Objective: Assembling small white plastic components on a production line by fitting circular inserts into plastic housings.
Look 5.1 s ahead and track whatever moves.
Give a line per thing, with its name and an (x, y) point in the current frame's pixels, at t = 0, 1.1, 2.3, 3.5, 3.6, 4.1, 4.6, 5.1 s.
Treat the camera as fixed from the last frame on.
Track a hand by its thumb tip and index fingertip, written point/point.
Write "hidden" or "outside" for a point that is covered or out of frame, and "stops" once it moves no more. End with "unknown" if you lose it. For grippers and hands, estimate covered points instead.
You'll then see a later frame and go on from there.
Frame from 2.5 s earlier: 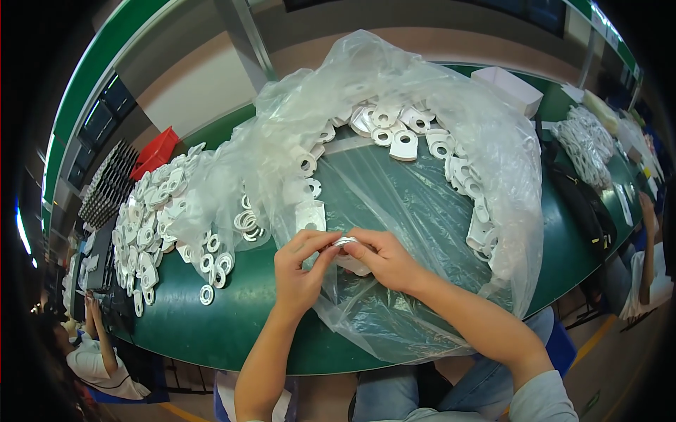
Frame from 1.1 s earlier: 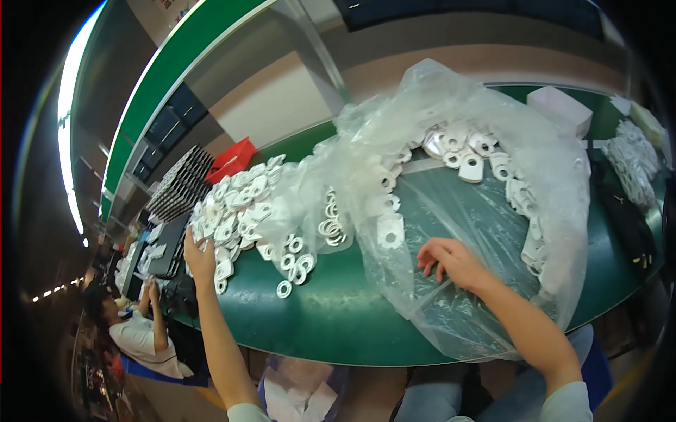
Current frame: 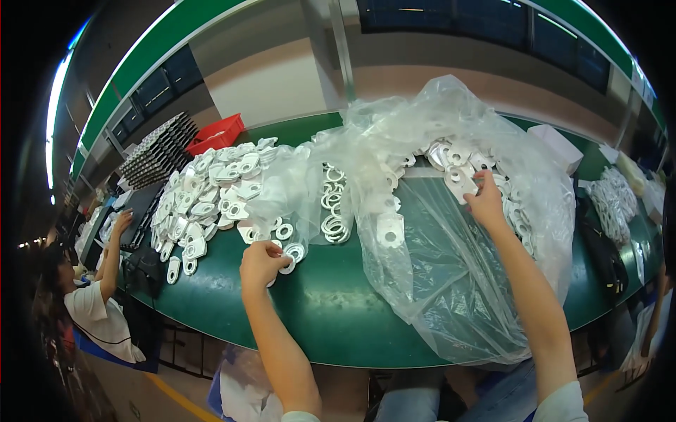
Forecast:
white plastic housing: (461, 185) (412, 258) (409, 254) (405, 256) (405, 257) (413, 252) (409, 257) (409, 258)
white circular insert: (277, 251) (403, 246) (402, 245) (398, 247) (399, 248) (404, 242) (404, 250) (402, 251)
thin white plastic ring: hidden hidden (297, 208) (399, 244) (399, 246) (404, 240) (403, 248) (401, 250)
left hand: (281, 259)/(276, 254) (396, 251)/(393, 238) (301, 219)/(295, 210) (384, 269)/(411, 255) (387, 271)/(410, 258) (386, 259)/(398, 243) (388, 254)/(389, 244) (386, 251)/(387, 244)
right hand: (464, 195)/(470, 185) (413, 244)/(404, 252) (416, 242)/(405, 252) (407, 264)/(397, 256) (406, 264)/(397, 257) (408, 248)/(401, 249) (406, 266)/(398, 252) (405, 264)/(399, 256)

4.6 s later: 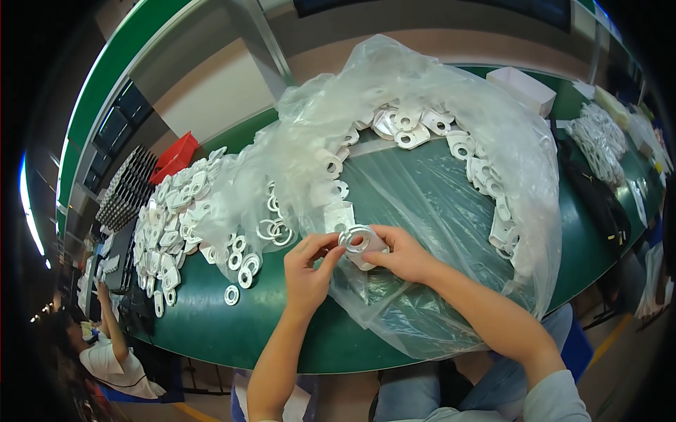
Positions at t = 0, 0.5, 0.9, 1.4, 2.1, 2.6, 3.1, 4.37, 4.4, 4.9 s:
white plastic housing: (363, 247) (363, 248) (358, 257) (359, 266) (272, 272) hidden hidden hidden hidden hidden
white circular insert: (357, 239) (354, 242) (352, 246) (355, 252) (258, 272) hidden hidden hidden hidden hidden
thin white plastic ring: (355, 238) (353, 241) (353, 244) (355, 250) (257, 272) hidden hidden hidden hidden hidden
white plastic housing: (412, 137) (412, 137) (412, 137) (412, 137) (412, 137) (412, 137) (412, 137) (416, 158) (416, 159) (383, 190)
white circular insert: hidden hidden hidden hidden hidden hidden hidden (231, 233) (232, 232) (321, 225)
left hand: (338, 248)/(338, 237) (337, 245)/(338, 237) (339, 248)/(339, 232) (343, 254)/(344, 245) (242, 268)/(244, 261) (228, 236)/(226, 225) (258, 247)/(258, 237) (223, 238)/(221, 228) (226, 237)/(224, 227) (310, 220)/(311, 211)
right hand: (362, 257)/(353, 242) (357, 257)/(352, 247) (357, 248)/(352, 253) (354, 252)/(353, 261) (369, 236)/(360, 251) (365, 242)/(360, 252) (419, 166)/(412, 156) (429, 170)/(433, 158) (428, 170)/(432, 159) (394, 202)/(388, 160)

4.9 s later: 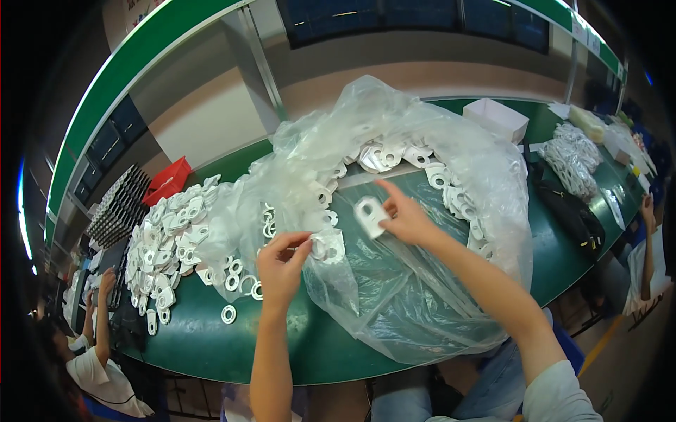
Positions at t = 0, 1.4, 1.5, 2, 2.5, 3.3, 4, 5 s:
white plastic housing: (372, 216) (372, 261) (375, 261) (375, 257) (380, 253) stops
white circular insert: (317, 248) (356, 258) (357, 257) (355, 255) (356, 249) (355, 251) (356, 255) (356, 258)
thin white plastic ring: hidden (264, 255) (262, 254) (246, 253) (338, 250) (353, 250) (356, 254) (355, 257)
left hand: (307, 243)/(308, 235) (260, 248)/(258, 245) (261, 250)/(262, 245) (251, 255)/(252, 247) (325, 254)/(326, 242) (343, 259)/(340, 246) (345, 263)/(343, 246) (341, 261)/(343, 254)
right hand: (381, 227)/(376, 190) (365, 256)/(359, 263) (366, 256)/(359, 264) (366, 252)/(357, 263) (367, 249)/(354, 256) (361, 260)/(351, 257) (362, 265)/(351, 260) (360, 267)/(355, 261)

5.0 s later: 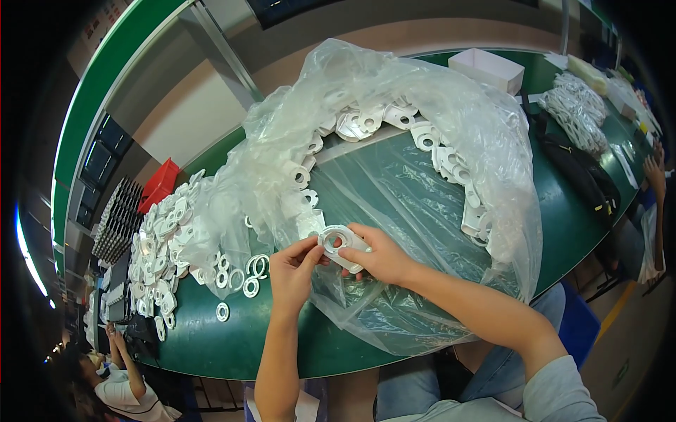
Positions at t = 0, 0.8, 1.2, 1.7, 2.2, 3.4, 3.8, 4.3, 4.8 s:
white plastic housing: (344, 248) (346, 269) (341, 263) (150, 299) hidden hidden hidden hidden hidden
white circular insert: (335, 242) (337, 263) (332, 263) hidden hidden hidden hidden hidden hidden
thin white plastic ring: (334, 241) (337, 262) (330, 264) hidden hidden hidden hidden hidden hidden
white plastic housing: hidden hidden hidden hidden hidden (364, 196) (364, 223) (346, 230) (347, 238)
white circular insert: hidden hidden hidden hidden hidden (221, 273) (269, 243) (337, 222) (339, 230)
left hand: (319, 247)/(322, 239) (325, 258)/(325, 249) (321, 278)/(312, 254) (151, 298)/(138, 295) (282, 246)/(278, 230) (228, 278)/(220, 271) (254, 241)/(257, 234) (325, 224)/(318, 215) (248, 233)/(246, 228)
right hand: (339, 252)/(335, 245) (338, 250)/(342, 264) (349, 241)/(342, 255) (338, 247)/(334, 260) (387, 177)/(384, 174) (361, 197)/(356, 191) (365, 190)/(360, 191) (346, 215)/(336, 212) (346, 226)/(338, 234)

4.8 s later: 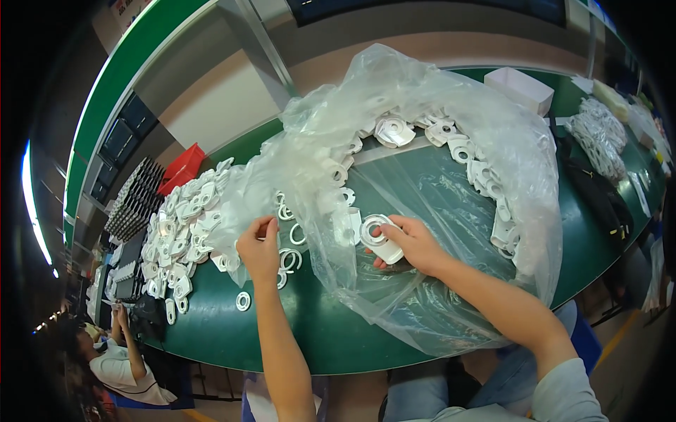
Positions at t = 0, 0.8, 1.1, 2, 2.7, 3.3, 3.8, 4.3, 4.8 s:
white plastic housing: (382, 238) (382, 233) (379, 236) (378, 238) (379, 242) (380, 242) (380, 259) (383, 255) (165, 283)
white circular insert: (375, 230) (375, 222) (371, 225) (372, 229) (371, 234) (373, 235) (372, 251) (371, 252) hidden
thin white plastic ring: (272, 224) (359, 229) (367, 227) (371, 229) (371, 232) (372, 234) (373, 250) (370, 252) hidden
left hand: (280, 224)/(278, 219) (345, 228)/(345, 217) (352, 229)/(353, 222) (356, 234)/(354, 232) (355, 235)/(357, 228) (360, 242)/(360, 226) (360, 244)/(362, 234) (356, 257)/(352, 243) (167, 292)/(159, 289)
right hand: (383, 227)/(373, 234) (387, 218)/(371, 223) (385, 219)/(369, 226) (376, 241)/(368, 230) (372, 249)/(365, 234) (378, 231)/(369, 238) (375, 237)/(376, 255) (390, 223)/(377, 244) (383, 229)/(376, 251)

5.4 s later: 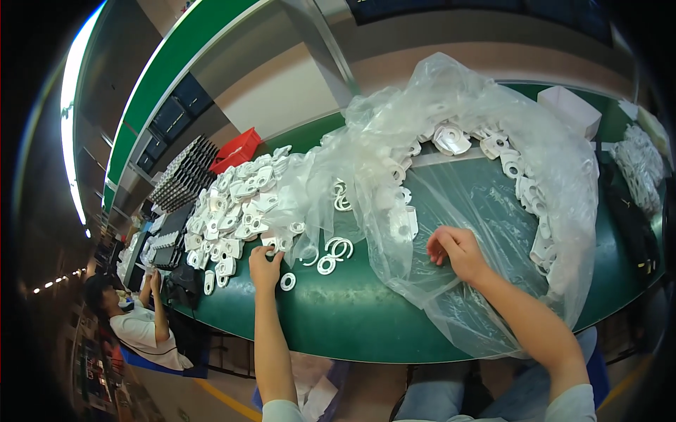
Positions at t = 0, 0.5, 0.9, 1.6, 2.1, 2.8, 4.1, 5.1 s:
white plastic housing: (271, 246) (253, 252) stops
bunch of white plastic housings: hidden hidden (532, 197) (533, 196) (511, 186) (485, 188) (468, 199) (468, 199)
white plastic housing: hidden hidden hidden hidden hidden (495, 224) (412, 266) (426, 260)
white circular insert: (326, 265) (326, 265) (326, 265) (326, 265) (326, 265) (326, 265) (333, 257) (421, 251)
left hand: (278, 254)/(269, 247) (370, 269)/(370, 253) (472, 282)/(475, 252) (438, 292)/(450, 256) unknown
right hand: (440, 231)/(431, 249) (447, 222)/(437, 239) (474, 203)/(464, 211) (532, 220)/(539, 202) (501, 209)/(507, 175) (496, 218)/(499, 182) (429, 268)/(417, 269) (425, 256)/(421, 248)

